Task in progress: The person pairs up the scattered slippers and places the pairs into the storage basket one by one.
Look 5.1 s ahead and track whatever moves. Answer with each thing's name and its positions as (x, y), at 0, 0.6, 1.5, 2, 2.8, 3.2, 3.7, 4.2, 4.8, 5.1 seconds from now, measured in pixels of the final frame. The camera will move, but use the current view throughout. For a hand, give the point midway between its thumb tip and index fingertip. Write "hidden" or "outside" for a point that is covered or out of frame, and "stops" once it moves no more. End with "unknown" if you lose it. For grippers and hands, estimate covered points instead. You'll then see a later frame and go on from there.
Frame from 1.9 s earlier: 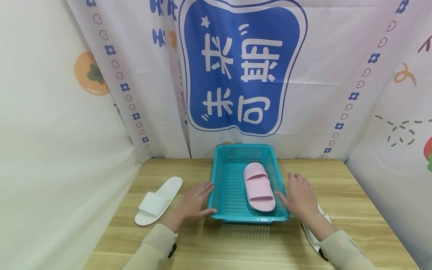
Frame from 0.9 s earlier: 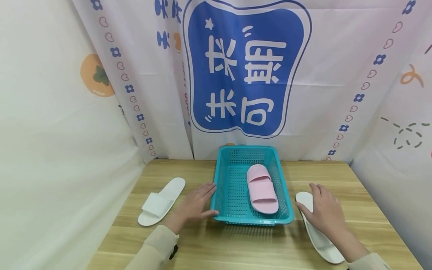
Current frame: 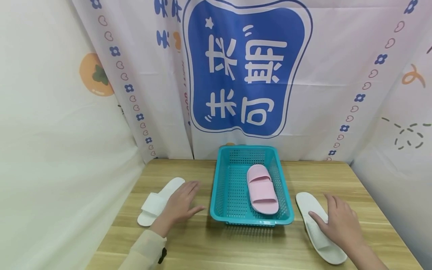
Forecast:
white slipper: (319, 227) (319, 227) (319, 227) (319, 227) (319, 227) (319, 227) (319, 226) (319, 226) (323, 223) (326, 218)
left hand: (197, 195) (182, 195) (166, 192) (161, 195) (156, 200) stops
right hand: (311, 204) (315, 214) (314, 223) (312, 227) (313, 229) (314, 229) (314, 229) (314, 230) (318, 228) (322, 224)

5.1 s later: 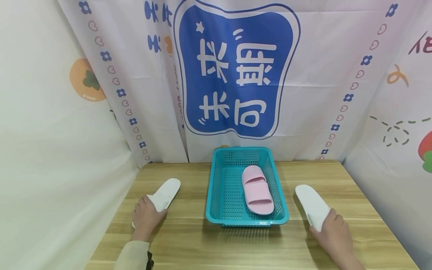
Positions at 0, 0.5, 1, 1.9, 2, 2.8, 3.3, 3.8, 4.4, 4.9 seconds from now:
white slipper: (159, 201) (160, 198) (163, 194) (170, 187) (170, 186) (179, 181) (184, 178) (190, 178) (195, 177) (200, 177)
white slipper: (319, 216) (323, 208) (324, 200) (324, 190) (324, 189) (321, 183) (320, 181) (318, 180) (315, 178) (312, 176)
left hand: (150, 205) (151, 201) (153, 197) (159, 189) (160, 188) (168, 183) (172, 182) (177, 180) (182, 180) (188, 180)
right hand: (316, 222) (321, 214) (322, 207) (324, 197) (323, 195) (323, 190) (322, 188) (321, 185) (318, 184) (314, 182)

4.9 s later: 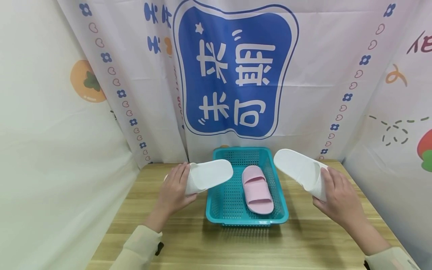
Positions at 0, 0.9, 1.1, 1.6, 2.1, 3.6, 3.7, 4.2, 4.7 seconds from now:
white slipper: (200, 177) (208, 178) (209, 178) (214, 180) hidden (225, 183) stops
white slipper: (311, 175) (304, 174) (303, 173) (300, 174) (296, 174) (278, 182) (278, 183) (273, 184) (269, 186)
left hand: (188, 180) (197, 180) (199, 180) (204, 182) unknown
right hand: (313, 182) (305, 179) (303, 179) (299, 180) (296, 180) (278, 188) (278, 189) (275, 191) (273, 193)

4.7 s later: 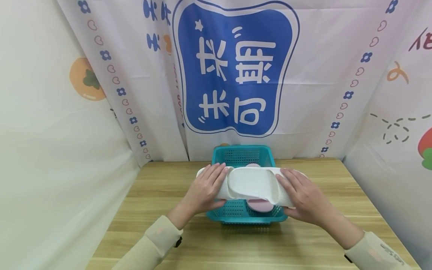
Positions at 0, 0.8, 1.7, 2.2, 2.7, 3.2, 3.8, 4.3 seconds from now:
white slipper: (227, 183) (230, 185) (232, 186) (233, 187) (235, 187) (237, 188) (239, 189) (241, 189)
white slipper: (269, 184) (265, 187) (262, 189) (261, 189) stops
left hand: (222, 185) (225, 187) (228, 187) (229, 188) (231, 188) (234, 188) (236, 189) (238, 189)
right hand: (273, 192) (268, 193) (264, 194) (262, 194) (262, 194) (260, 195) (258, 195) (257, 195)

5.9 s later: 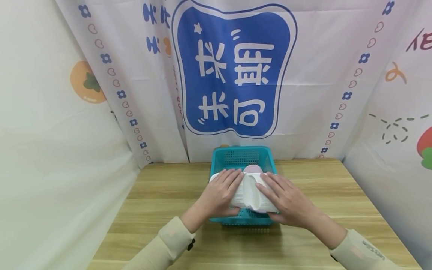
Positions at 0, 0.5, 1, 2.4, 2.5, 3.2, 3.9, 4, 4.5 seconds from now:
white slipper: (241, 191) (240, 194) (240, 194) (247, 187) (247, 187) (249, 183) (248, 180) stops
left hand: (237, 191) (236, 194) (237, 195) (226, 192) (224, 192) (211, 195) (206, 198) stops

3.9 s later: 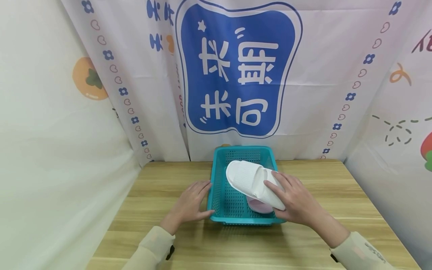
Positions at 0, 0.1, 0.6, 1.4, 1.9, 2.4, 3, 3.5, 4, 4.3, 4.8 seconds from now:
white slipper: (250, 180) (250, 180) (249, 179) (248, 173) (247, 169) (244, 168) (242, 168) (240, 167) (237, 167) (236, 168) (235, 169)
white slipper: (265, 188) (264, 188) (263, 187) (260, 181) (258, 178) (253, 178) (249, 178) (245, 178) (240, 177) (239, 178) (236, 178)
right hand: (263, 194) (263, 194) (261, 193) (257, 188) (253, 184) (245, 183) (242, 177) (238, 177) (233, 176) (231, 175) (228, 174)

